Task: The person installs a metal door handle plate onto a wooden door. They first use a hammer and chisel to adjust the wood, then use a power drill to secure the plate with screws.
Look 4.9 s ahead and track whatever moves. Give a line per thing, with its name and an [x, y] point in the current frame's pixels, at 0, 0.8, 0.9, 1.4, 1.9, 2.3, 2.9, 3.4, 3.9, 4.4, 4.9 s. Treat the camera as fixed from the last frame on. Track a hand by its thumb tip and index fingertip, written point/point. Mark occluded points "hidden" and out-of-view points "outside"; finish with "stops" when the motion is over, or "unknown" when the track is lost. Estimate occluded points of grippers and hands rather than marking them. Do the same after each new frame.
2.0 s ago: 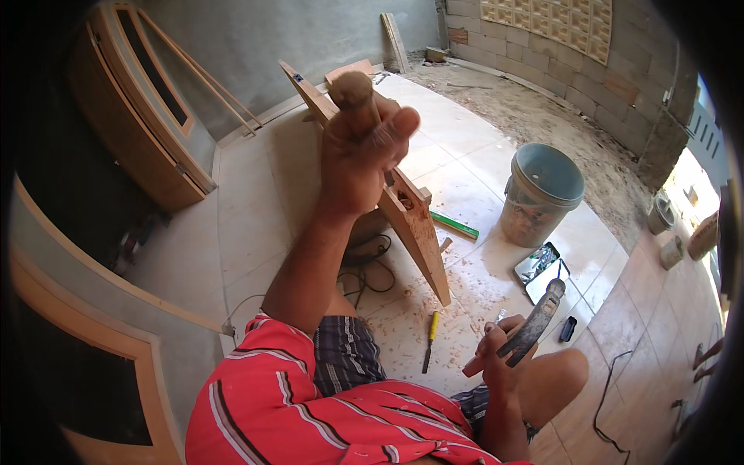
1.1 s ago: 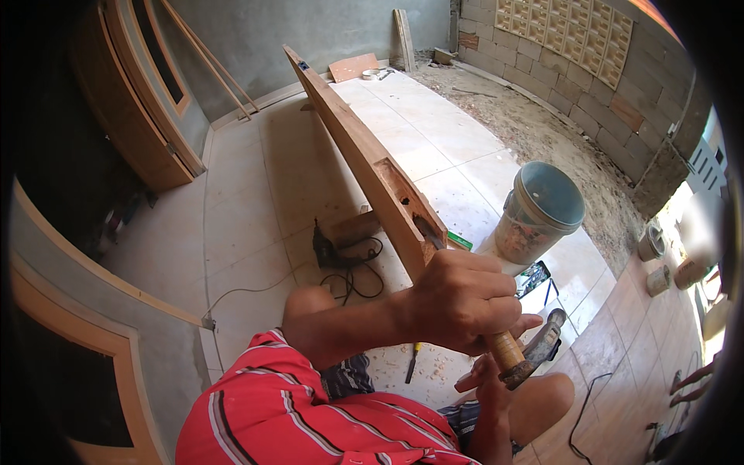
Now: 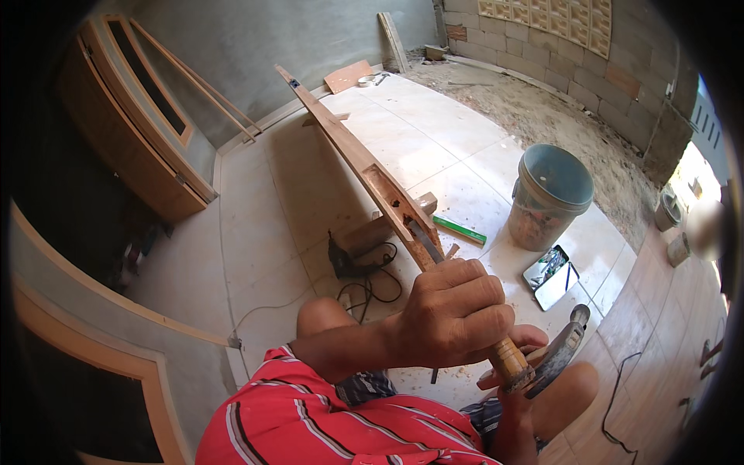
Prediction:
wooden-handled chisel: [471, 308] [466, 302] [464, 302] [461, 301] [465, 289] [466, 285] [464, 286] [468, 276] [476, 263] [466, 261] [480, 317]
claw hammer: [544, 360] [533, 357] [534, 357] [533, 357] [543, 383] [537, 399] [563, 385] [567, 380] [577, 344] [575, 368] [590, 358]
left hand: [525, 340]/[500, 320] [528, 319]/[472, 319] [528, 317]/[471, 317] [524, 316]/[473, 315] [528, 300]/[484, 303] [529, 296]/[484, 299] [538, 292]/[491, 291] [539, 276]/[488, 282] [543, 260]/[501, 268] [534, 252]/[490, 264] [533, 330]/[511, 320]
right hand: [509, 350]/[510, 350] [496, 347]/[499, 355] [496, 348]/[501, 352] [497, 350]/[498, 357] [504, 359]/[510, 363] [505, 359]/[509, 366] [532, 359]/[538, 365] [533, 359]/[540, 359] [534, 338]/[546, 340] [527, 335]/[533, 340] [548, 323]/[550, 334]

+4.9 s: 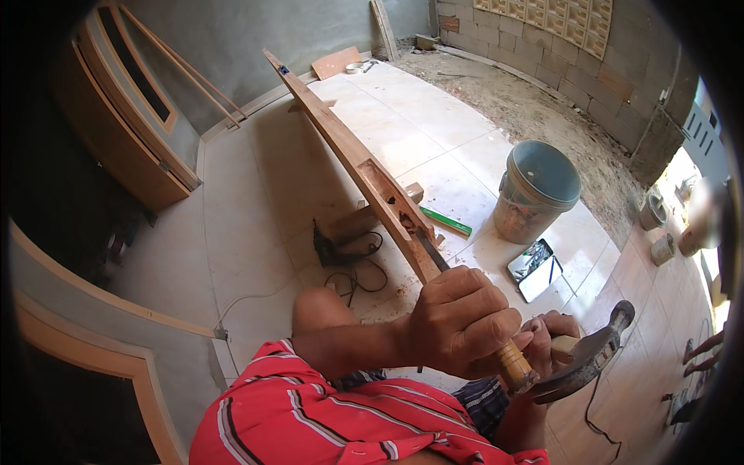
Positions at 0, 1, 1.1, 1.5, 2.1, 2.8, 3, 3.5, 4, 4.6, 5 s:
wooden-handled chisel: [474, 316] [464, 302] [463, 301] [461, 303] [459, 303] [453, 304] [454, 300] [454, 291] [467, 290] [459, 290] [455, 288]
claw hammer: [575, 355] [557, 338] [554, 336] [543, 336] [537, 335] [516, 400] [512, 386] [520, 395] [524, 385] [502, 355] [495, 356]
left hand: [524, 329]/[504, 321] [515, 321]/[495, 303] [515, 321]/[495, 303] [512, 319]/[492, 305] [505, 314]/[490, 305] [503, 317]/[483, 310] [508, 314]/[486, 303] [508, 313]/[484, 300] [513, 311]/[484, 302] [508, 308]/[485, 300] [504, 305]/[483, 297]
right hand: [535, 320]/[537, 330] [527, 318]/[526, 330] [525, 318]/[523, 331] [509, 321]/[513, 328] [501, 324]/[508, 332] [482, 356]/[497, 361] [480, 352]/[493, 355] [483, 357]/[492, 355] [497, 352]/[500, 359] [479, 347]/[483, 351] [475, 346]/[483, 353]

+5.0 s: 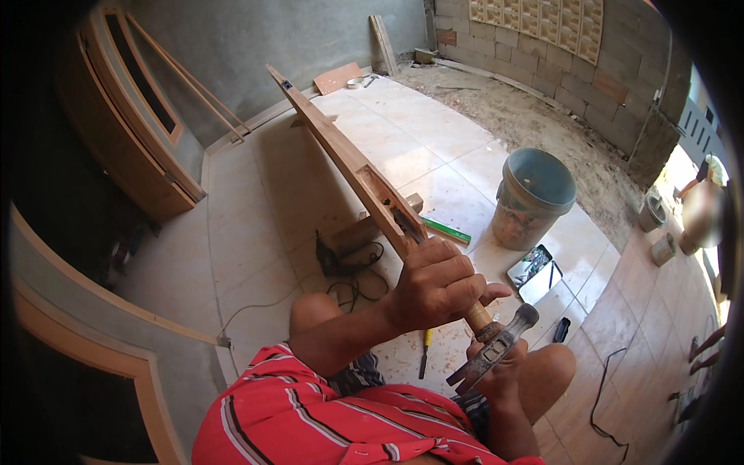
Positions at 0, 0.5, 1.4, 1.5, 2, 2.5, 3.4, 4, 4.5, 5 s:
wooden-handled chisel: [449, 280] [446, 285] [450, 297] [441, 267] [426, 275] [392, 299] [368, 216] [361, 216] [360, 223] [368, 238]
claw hammer: [493, 351] [492, 359] [519, 362] [517, 360] [511, 360] [534, 357] [523, 337] [502, 315] [459, 341] [462, 350]
left hand: [498, 297]/[476, 287] [493, 293]/[472, 289] [496, 310]/[473, 303] [488, 290]/[467, 282] [480, 294]/[458, 279] [447, 295]/[436, 281] [406, 255]/[392, 205] [402, 242]/[389, 202] [403, 242]/[396, 221] [406, 279]/[369, 176]
right hand: [473, 342]/[481, 349] [470, 345]/[474, 345] [488, 341]/[494, 353] [487, 342]/[493, 355] [481, 341]/[487, 354] [500, 340]/[504, 347] [513, 321]/[514, 325] [502, 307]/[502, 310] [456, 346]/[462, 346] [459, 352]/[467, 350]

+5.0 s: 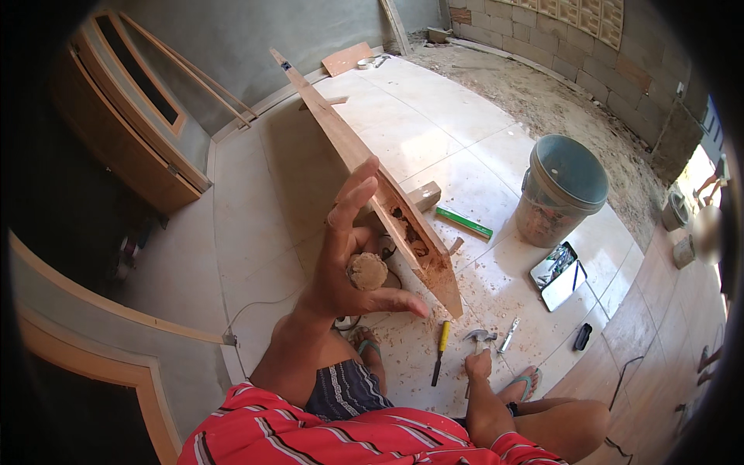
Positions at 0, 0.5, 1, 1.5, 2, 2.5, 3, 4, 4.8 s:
wooden-handled chisel: [366, 267] [298, 255] [326, 239] [334, 250] [338, 240] [343, 242] [342, 243] [310, 218] [328, 204]
claw hammer: [478, 355] [474, 354] [474, 349] [462, 370] [470, 356] [467, 367] [464, 377] [470, 358] [470, 358]
metal flush bolt plate: [509, 335] [509, 335] [509, 335] [509, 335] [509, 335] [509, 335] [509, 335] [506, 330] [524, 231]
left hand: [417, 315]/[366, 181] [338, 233]/[303, 180] [360, 221]/[353, 191] [365, 231]/[357, 195] [369, 228]/[357, 188] [372, 237]/[358, 194] [369, 233]/[338, 183] [338, 193]/[332, 174] [352, 188]/[344, 174]
right hand: [474, 357]/[482, 355] [473, 357]/[483, 353] [471, 356]/[480, 350] [473, 357]/[480, 353] [470, 356]/[480, 351] [471, 358]/[481, 354] [468, 357]/[479, 351] [502, 340]/[501, 337] [570, 275]/[538, 219]

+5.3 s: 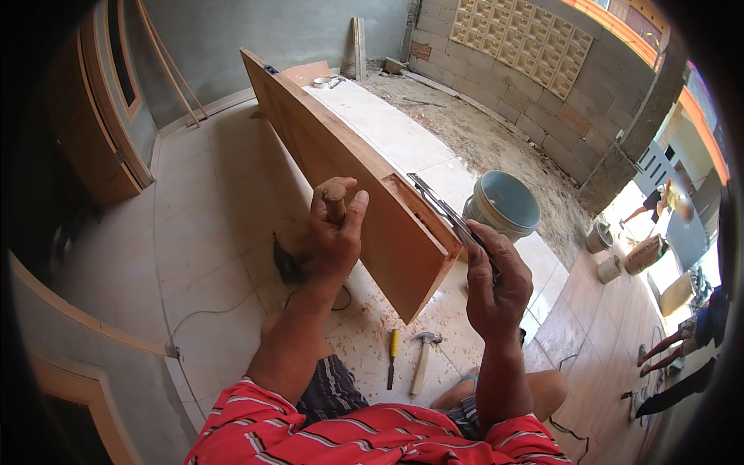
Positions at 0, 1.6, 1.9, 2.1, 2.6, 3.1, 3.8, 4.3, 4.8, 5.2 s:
wooden-handled chisel: [336, 209] [362, 193] [364, 192] [364, 192] [366, 191] [362, 175] [354, 178] [359, 178] [359, 175] [363, 182]
metal flush bolt plate: [448, 216] [441, 216] [443, 216] [439, 218] [434, 225] [446, 226] [420, 213] stops
left hand: [360, 195]/[355, 185] [395, 186]/[390, 176] [396, 186]/[392, 177] [398, 188]/[392, 177] [397, 184]/[389, 176] [385, 174]/[384, 170] [383, 177]/[359, 153] [382, 178]/[363, 154] [387, 177]/[374, 165] [390, 181]/[374, 170]
right hand: [473, 249]/[473, 225] [459, 246]/[451, 219] [462, 245]/[457, 224] [460, 246]/[456, 229] [458, 258]/[450, 238] [498, 251]/[496, 215] [432, 227]/[416, 187] [432, 230]/[408, 188] [438, 225]/[427, 208] [435, 224]/[412, 196]

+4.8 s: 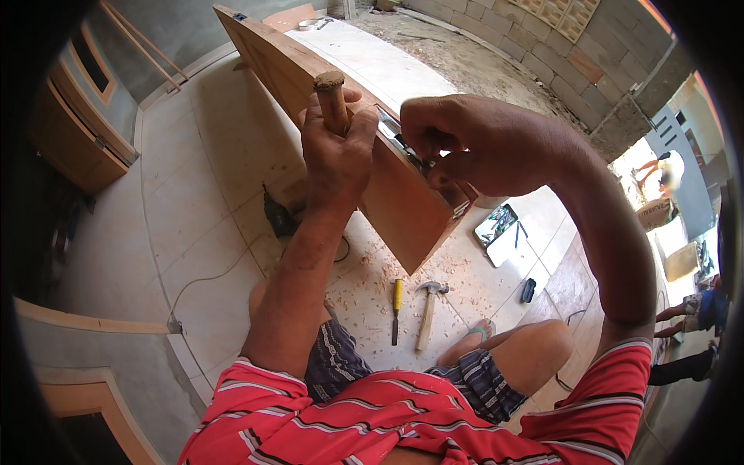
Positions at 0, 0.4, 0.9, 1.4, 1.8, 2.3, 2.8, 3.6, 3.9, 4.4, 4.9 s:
wooden-handled chisel: [335, 112] [341, 120] [396, 182] [410, 185] [407, 180] [407, 173] [409, 177] [405, 178] [406, 178] stops
metal flush bolt plate: [413, 157] [416, 155] [392, 134] [402, 142] [398, 141] [400, 139] [402, 141] [403, 148] [397, 142] [397, 137] [434, 160]
left hand: [371, 111]/[354, 98] [376, 115]/[355, 103] [442, 192]/[386, 117] [447, 189]/[390, 110] [440, 183]/[389, 111] [440, 184]/[386, 109] [447, 186]/[388, 114] [433, 184]/[369, 105] [432, 181]/[366, 105] [441, 177]/[369, 106] [430, 169]/[368, 106]
right hand: [441, 170]/[425, 148] [437, 170]/[404, 133] [439, 158]/[402, 140] [444, 172]/[436, 159] [421, 156]/[411, 142] [418, 138]/[409, 138] [422, 138]/[416, 139] [405, 137]/[393, 128] [404, 135]/[398, 128] [415, 136]/[399, 127] [478, 157]/[460, 153]

